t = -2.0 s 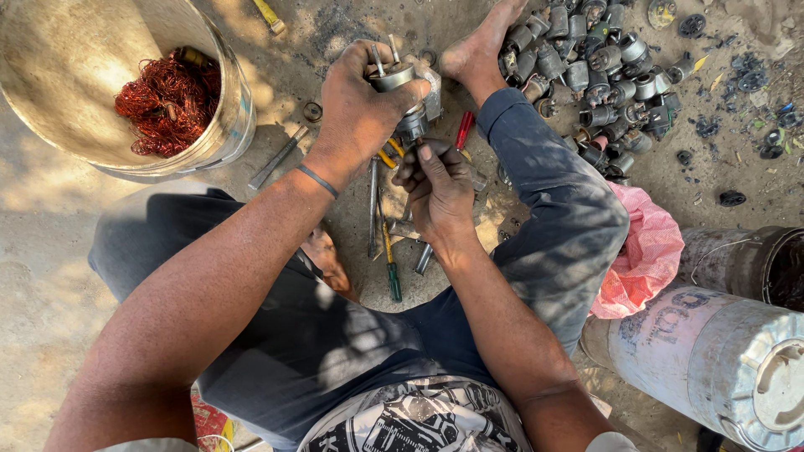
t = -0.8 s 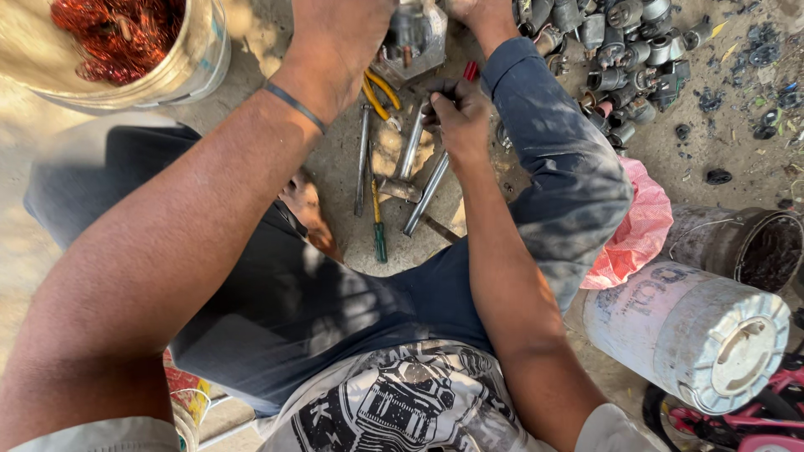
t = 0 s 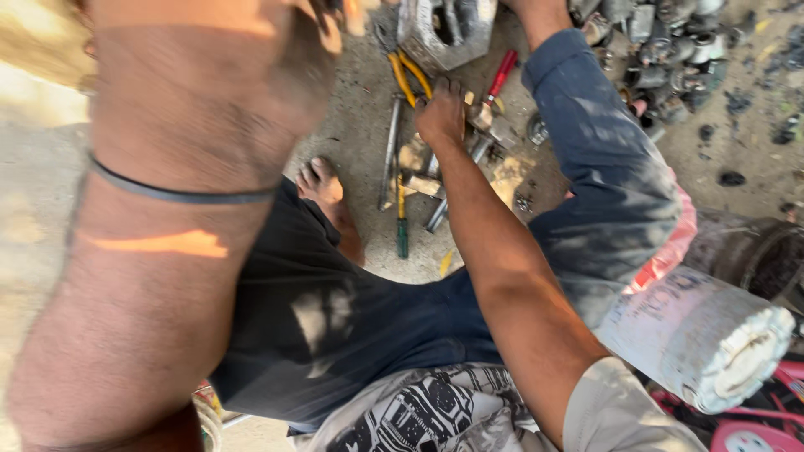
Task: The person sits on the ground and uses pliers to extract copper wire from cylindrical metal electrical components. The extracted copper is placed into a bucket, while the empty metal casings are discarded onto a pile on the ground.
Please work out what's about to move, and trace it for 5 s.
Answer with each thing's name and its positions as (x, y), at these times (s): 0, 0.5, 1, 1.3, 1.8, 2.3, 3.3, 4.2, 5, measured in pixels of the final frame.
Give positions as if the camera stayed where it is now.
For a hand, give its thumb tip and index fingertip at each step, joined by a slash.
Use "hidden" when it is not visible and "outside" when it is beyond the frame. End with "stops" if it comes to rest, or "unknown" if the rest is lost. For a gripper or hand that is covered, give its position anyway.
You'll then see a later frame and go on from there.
cylindrical metal solenoid: outside outside (476, 69) (486, 74) (470, 78) (460, 80) (448, 73) (484, 121) (464, 182)
yellow-handled pliers: (402, 65) (389, 94) (539, 75) (527, 131) (522, 135) (493, 125) (500, 141) (499, 148) (516, 216)
left hand: (345, 53)/(351, 20) (548, 2)/outside (516, 137)/outside (505, 136)/(527, 21) (478, 129)/(505, 17) (478, 129)/(487, 17) (464, 142)/(477, 57) (487, 158)/(538, 79) (464, 238)/(489, 181)
right hand: (418, 104)/(438, 86) (380, 135)/(400, 126) (487, 122)/(488, 116) (485, 161)/(490, 139) (488, 160)/(503, 137) (462, 152)/(471, 142) (465, 166)/(471, 161) (478, 179)/(506, 140) (496, 217)/(529, 181)

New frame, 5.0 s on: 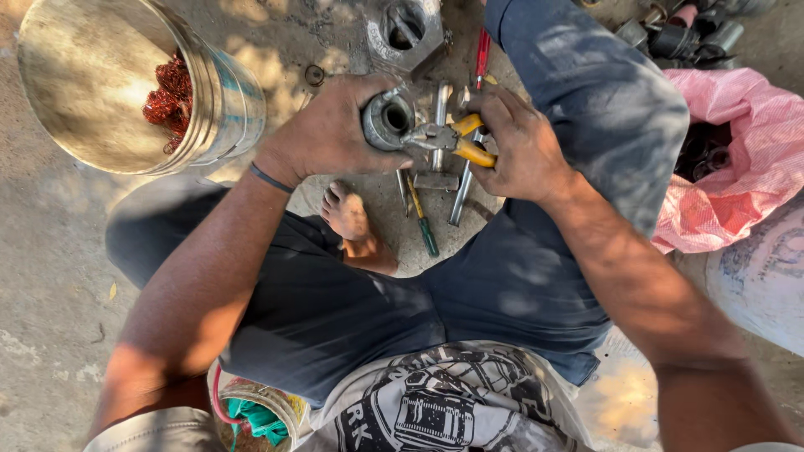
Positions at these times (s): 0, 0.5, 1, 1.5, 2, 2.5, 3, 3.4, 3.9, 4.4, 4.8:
cylindrical metal solenoid: (388, 121) (395, 74) (406, 88) (396, 115) (397, 101) (389, 90) (379, 99) (377, 119) (389, 143) (403, 184) (403, 139)
yellow-handled pliers: (457, 138) (441, 104) (457, 109) (459, 135) (451, 130) (484, 99) (392, 210) (378, 224) (372, 256) (389, 279) (391, 243)
left hand: (411, 167)/(411, 113) (416, 98)/(380, 58) (435, 104)/(393, 52) (420, 164)/(417, 109) (428, 141)/(412, 90) (415, 126)/(387, 63) (429, 105)/(379, 54) (416, 109)/(367, 65) (433, 151)/(386, 108) (425, 213)/(416, 155) (406, 165)/(404, 116)
right hand: (469, 156)/(473, 110) (438, 144)/(453, 104) (443, 126)/(456, 117) (451, 142)/(462, 121) (438, 142)/(448, 106) (459, 135)/(465, 129) (389, 281)/(335, 245) (374, 291)/(320, 288) (351, 334)/(336, 327) (384, 351)/(378, 354) (405, 312)/(363, 323)

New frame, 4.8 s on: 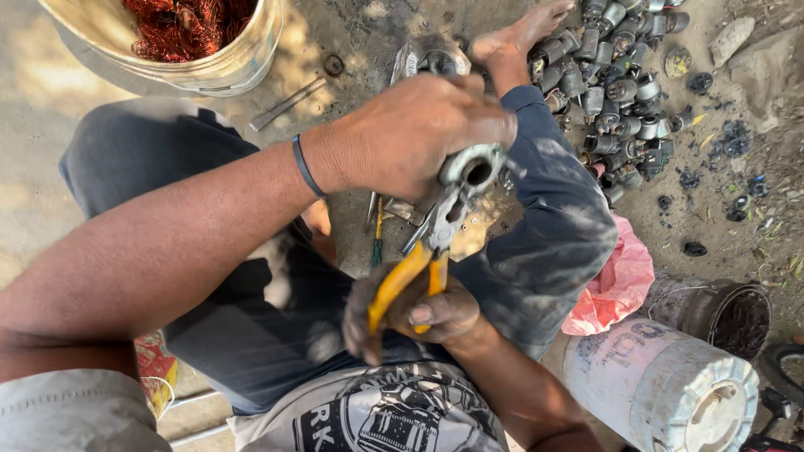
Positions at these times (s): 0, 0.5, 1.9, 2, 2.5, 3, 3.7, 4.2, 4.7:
cylindrical metal solenoid: (472, 169) (491, 161) (522, 133) (514, 128) (471, 153) (456, 89) (431, 142) (440, 147) (432, 140)
yellow-handled pliers: (430, 251) (432, 244) (473, 212) (473, 206) (447, 224) (497, 167) (481, 159) (482, 170) (477, 165)
left hand: (454, 190)/(493, 153) (487, 173)/(507, 126) (508, 155)/(538, 92) (508, 159)/(535, 92) (454, 188)/(498, 135) (469, 136)/(467, 85) (473, 146)/(444, 115) (478, 146)/(454, 101) (464, 136)/(441, 106)
right hand: (423, 318)/(365, 315) (425, 299)/(345, 272) (447, 304)/(382, 204) (448, 301)/(383, 208) (452, 304)/(386, 222) (476, 224)/(465, 186) (473, 192)/(476, 164) (461, 186)/(460, 188) (460, 187)/(461, 172)

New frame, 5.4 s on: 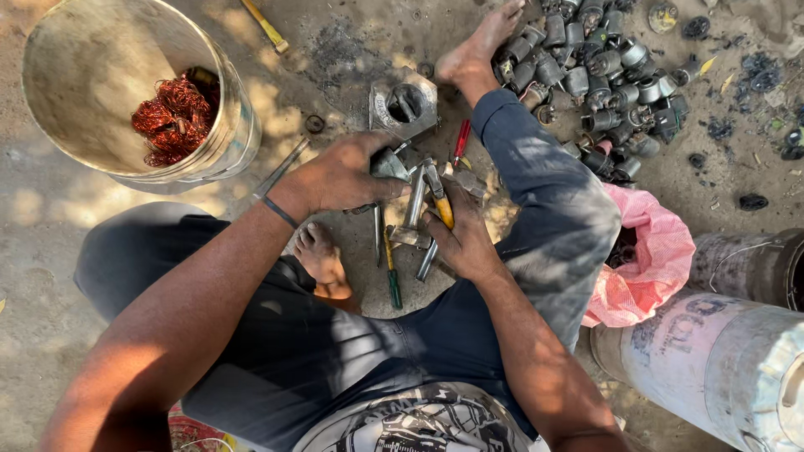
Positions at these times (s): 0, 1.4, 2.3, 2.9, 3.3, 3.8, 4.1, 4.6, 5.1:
cylindrical metal solenoid: (391, 166) (388, 199) (437, 166) (439, 150) (419, 145) (399, 148) (424, 128) (432, 133) (332, 115)
yellow-handled pliers: (440, 198) (429, 208) (460, 199) (459, 184) (446, 176) (425, 172) (453, 172) (455, 180) (423, 103)
left hand: (412, 196)/(409, 145) (413, 200)/(420, 168) (463, 191)/(455, 163) (445, 184)/(441, 119) (424, 169)/(428, 118) (395, 163)/(401, 109) (425, 134)/(427, 113) (427, 133)/(428, 110) (326, 99)/(317, 79)
right hand: (428, 220)/(436, 183) (413, 238)/(418, 232) (444, 201)/(441, 200) (438, 191)/(431, 197) (431, 209)/(436, 185) (429, 202)/(435, 178) (427, 181)/(438, 162) (436, 169)/(438, 168) (390, 110)/(399, 90)

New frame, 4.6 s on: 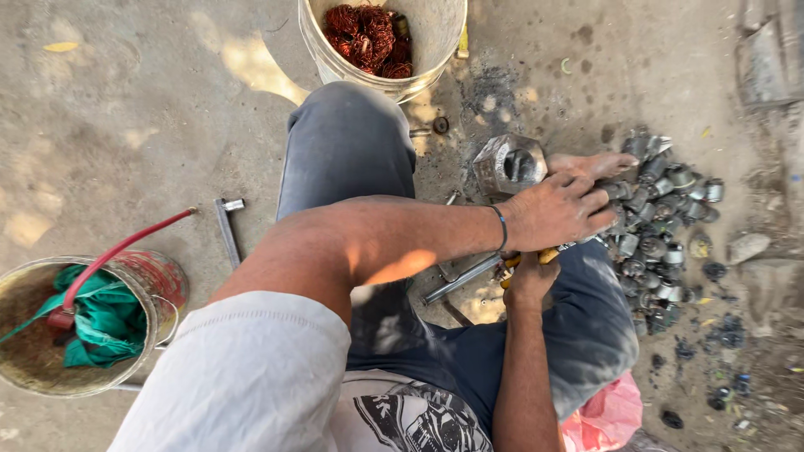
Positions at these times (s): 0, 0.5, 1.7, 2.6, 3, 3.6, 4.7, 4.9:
cylindrical metal solenoid: (590, 223) (572, 154) (448, 183) (442, 164) (441, 142) (436, 209) (454, 138) (468, 122)
yellow-handled pliers: (534, 257) (568, 191) (479, 207) (469, 204) (468, 186) (481, 239) (483, 128) (477, 121)
green cloth: (103, 316) (103, 316) (103, 316) (135, 320) (145, 321) (306, 242) stops
red hose with fitting: (122, 245) (122, 245) (122, 245) (131, 227) (133, 223) (133, 223) hidden hidden
left hand: (587, 220)/(606, 208) (587, 144)/(601, 129) (453, 213)/(448, 163) unknown
right hand: (529, 238)/(528, 238) (543, 173)/(559, 167) (452, 212)/(462, 203) (439, 211)/(447, 208) (436, 195)/(448, 187) (450, 232)/(466, 207) (463, 146)/(466, 146) (456, 138)/(460, 139)

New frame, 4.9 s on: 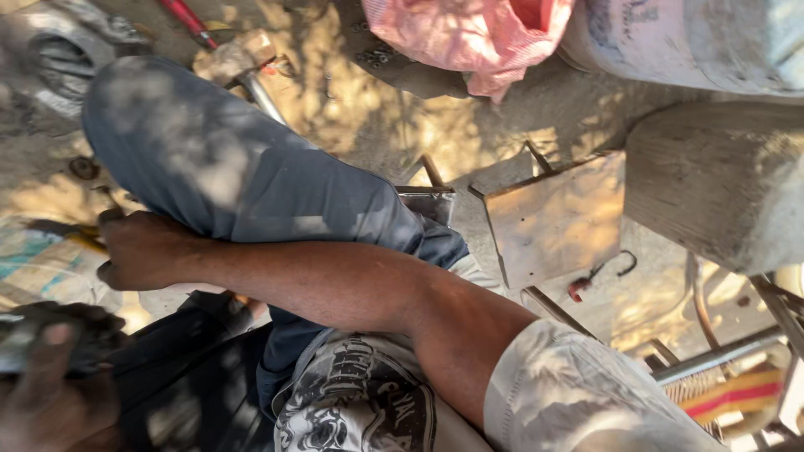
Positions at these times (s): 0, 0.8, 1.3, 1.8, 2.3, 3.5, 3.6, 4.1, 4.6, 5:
cylindrical metal solenoid: (50, 344) outside outside outside outside outside outside outside outside outside
yellow-handled pliers: (78, 236) (149, 170) (139, 139) (38, 171) (135, 140) (145, 407) (130, 407) (151, 134) (59, 392) (122, 230)
left hand: (73, 329)/(80, 324) (56, 233)/outside outside outside (23, 241)/outside (49, 229)/outside (50, 230)/outside outside outside outside
right hand: (108, 273)/(118, 244) (166, 203)/(163, 181) (163, 176)/(136, 151) (80, 246)/(51, 201) (134, 208)/(119, 155) (122, 437)/(66, 410) (110, 431)/(38, 411) (141, 211)/(145, 196) (82, 436)/(56, 392) (140, 283)/(136, 241)

